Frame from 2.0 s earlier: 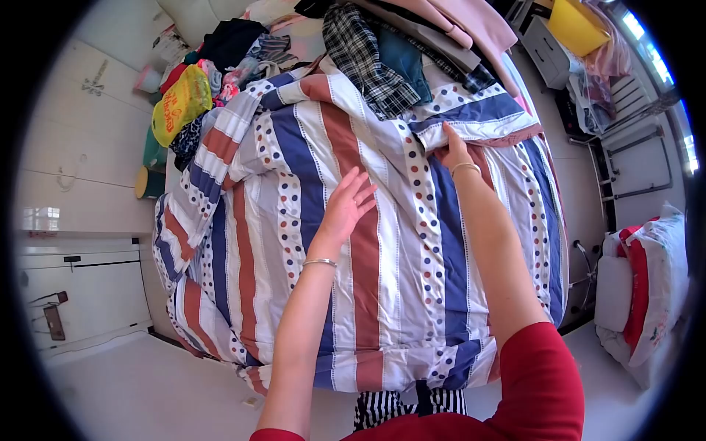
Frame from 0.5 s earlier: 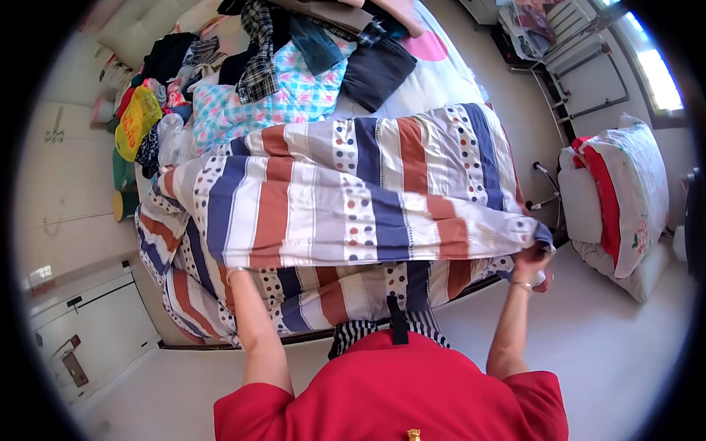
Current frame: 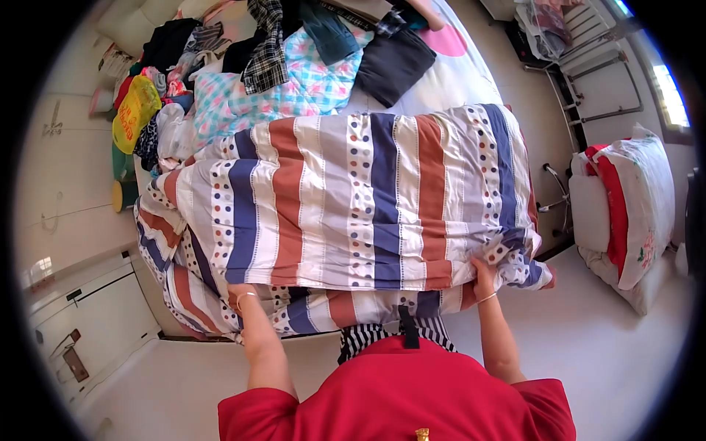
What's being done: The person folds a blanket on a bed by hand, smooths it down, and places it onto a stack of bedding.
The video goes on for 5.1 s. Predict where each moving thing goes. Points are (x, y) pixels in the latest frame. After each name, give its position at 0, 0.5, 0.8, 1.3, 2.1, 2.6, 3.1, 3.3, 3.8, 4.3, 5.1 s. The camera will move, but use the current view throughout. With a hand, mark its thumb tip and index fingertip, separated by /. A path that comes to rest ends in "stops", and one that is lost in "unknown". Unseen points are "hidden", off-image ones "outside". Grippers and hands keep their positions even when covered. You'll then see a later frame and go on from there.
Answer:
striped and dotted blanket: (342, 215) (334, 209) (314, 164) (335, 185) (355, 195) (353, 193) (363, 195) (374, 199) (433, 183) (486, 170) (491, 150)
left hand: (226, 268)/(234, 269) (158, 169)/(154, 157) (79, 159)/(81, 154) (231, 223)/(235, 221) (244, 234)/(250, 232) (249, 250)/(248, 248) (251, 237)/(231, 231) (309, 196)/(299, 174) (489, 105)/(490, 92) (492, 88)/(483, 71) (519, 159)/(519, 140)
right hand: (476, 257)/(486, 250) (526, 104)/(521, 97) outside (492, 154)/(490, 149) (516, 178)/(512, 175) (513, 215)/(512, 210) (512, 213)/(508, 213) (522, 208)/(517, 207) (522, 184)/(529, 176) (525, 196)/(528, 193) (539, 167)/(543, 158)

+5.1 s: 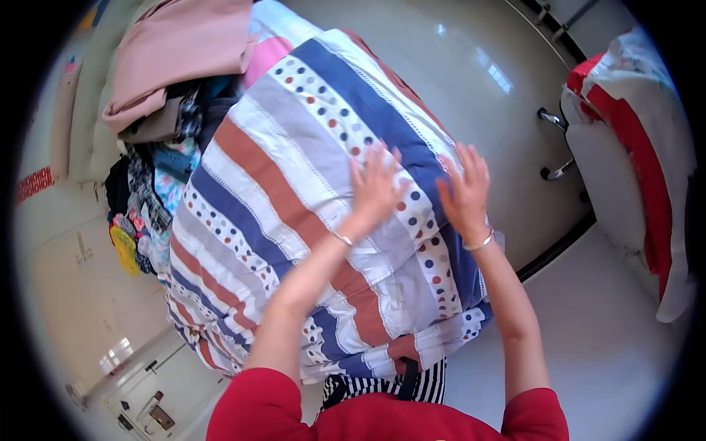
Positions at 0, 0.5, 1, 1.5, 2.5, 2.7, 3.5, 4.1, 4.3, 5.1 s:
striped and dotted blanket: (320, 215) (265, 269) (245, 311) (240, 319) (232, 314) (223, 321) (233, 319) (206, 341) (202, 346) (189, 356)
left hand: (407, 182)/(395, 149) (289, 326)/(275, 306) (240, 327)/(240, 321) (243, 341)/(239, 332) (214, 328)/(222, 317) (207, 333)/(213, 323) (225, 334)/(232, 335) (217, 367)/(216, 367) (213, 373)/(214, 372) (209, 383)/(210, 379)
right hand: (446, 182)/(449, 162) (354, 288)/(321, 264) (301, 297)/(273, 285) (296, 299)/(285, 291) (254, 285)/(261, 277) (258, 307)/(262, 298) (281, 304)/(282, 295) (207, 337)/(212, 332) (200, 335)/(207, 328) (186, 350)/(188, 349)

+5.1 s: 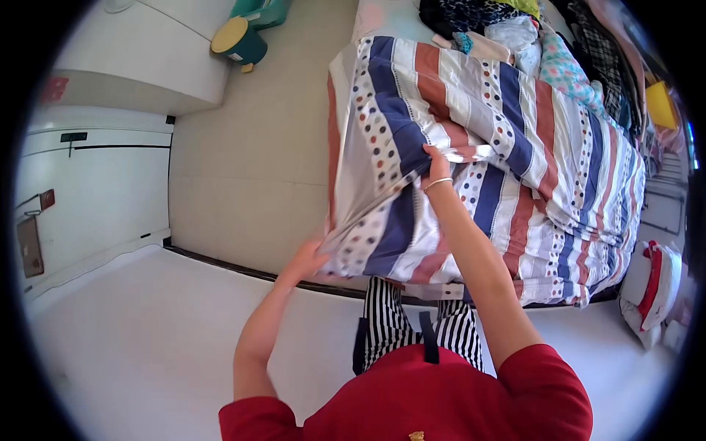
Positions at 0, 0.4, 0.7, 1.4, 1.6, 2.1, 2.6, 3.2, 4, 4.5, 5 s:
striped and dotted blanket: (485, 176) (469, 178) (486, 182) (476, 172) (472, 167) (496, 187) (537, 193) (555, 201) (599, 206) (600, 203) (598, 200)
left hand: (329, 253)/(330, 244) (297, 251)/(289, 248) (360, 197)/(372, 206) (320, 183)/(326, 178) (308, 186)/(312, 183) (401, 198)/(405, 177) (495, 220)/(495, 226) (512, 216)/(509, 214) (588, 222)/(585, 221) (583, 235)/(581, 233) (593, 233)/(590, 224)
right hand: (420, 148)/(417, 151) (388, 196)/(384, 199) (500, 191)/(490, 183) (518, 205)/(515, 208) (522, 210)/(520, 211) (537, 217)/(526, 213) (588, 225)/(580, 216) (590, 230)/(585, 228) (636, 231)/(632, 224) (631, 241)/(630, 241) (642, 246)/(647, 246)

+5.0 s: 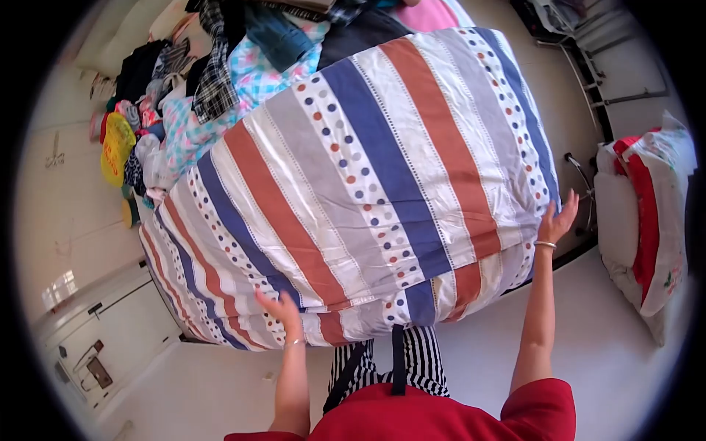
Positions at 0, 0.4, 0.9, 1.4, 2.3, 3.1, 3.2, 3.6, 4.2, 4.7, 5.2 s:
striped and dotted blanket: (353, 198) (352, 197) (348, 232) (352, 220) (295, 253) (264, 282) (260, 295) (264, 302) (293, 314) (308, 356) (342, 296)
left hand: (287, 292)/(267, 286) (310, 217)/(292, 202) (332, 296)/(324, 278) (333, 331)/(327, 315) (374, 367)/(387, 365) (298, 350)/(304, 341) (300, 353)/(313, 343) (294, 356)/(298, 351) (254, 372)/(262, 361) (233, 410)/(228, 400) (276, 412)/(279, 404)
right hand: (550, 204)/(567, 196) (475, 181)/(480, 163) (449, 291)/(461, 277) (443, 305)/(434, 295) (422, 370)/(406, 350) (446, 371)/(429, 356) (448, 388)/(433, 383) (503, 372)/(500, 349) (581, 328)/(577, 315) (590, 345)/(589, 337) (559, 377)/(557, 376)

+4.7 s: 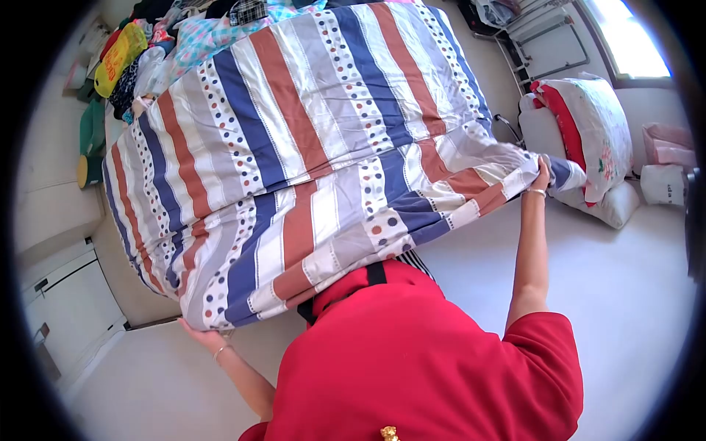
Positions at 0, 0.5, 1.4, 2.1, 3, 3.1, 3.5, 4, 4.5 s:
striped and dotted blanket: (309, 165) (321, 167) (320, 80) (296, 88) (247, 131) (238, 133) (192, 161) (159, 181) (137, 200)
left hand: (192, 316)/(186, 309) (242, 338)/(244, 332) (157, 150)/(159, 155) (168, 137)/(173, 136) (198, 191)/(187, 197) (188, 202)/(184, 210) (174, 248)/(176, 242) (114, 261)/(118, 262) (137, 241)/(135, 235)
right hand: (541, 157)/(538, 154) (532, 243)/(529, 248) (470, 47)/(473, 53) (441, 33)/(444, 40) (299, 90)/(298, 73) (274, 103)/(274, 85) (183, 174)/(187, 167) (165, 180)/(166, 181) (131, 208)/(139, 208)

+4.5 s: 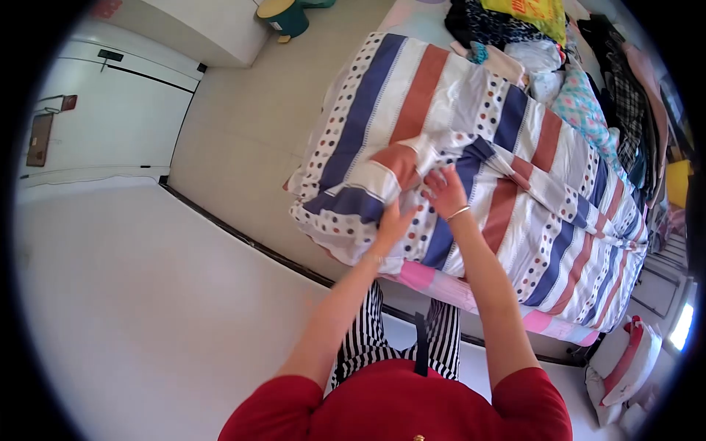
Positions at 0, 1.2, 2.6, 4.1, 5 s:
striped and dotted blanket: (474, 176) (388, 131) (431, 126) (430, 130) (494, 190)
left hand: (414, 208)/(400, 189) (216, 170)/(225, 162) (337, 61)/(337, 50) (367, 95)/(368, 78) (375, 195)/(374, 173)
right hand: (451, 168)/(439, 170) (313, 162)/(306, 166) (515, 137)/(522, 132) (408, 100)/(410, 84) (475, 233)/(481, 217)

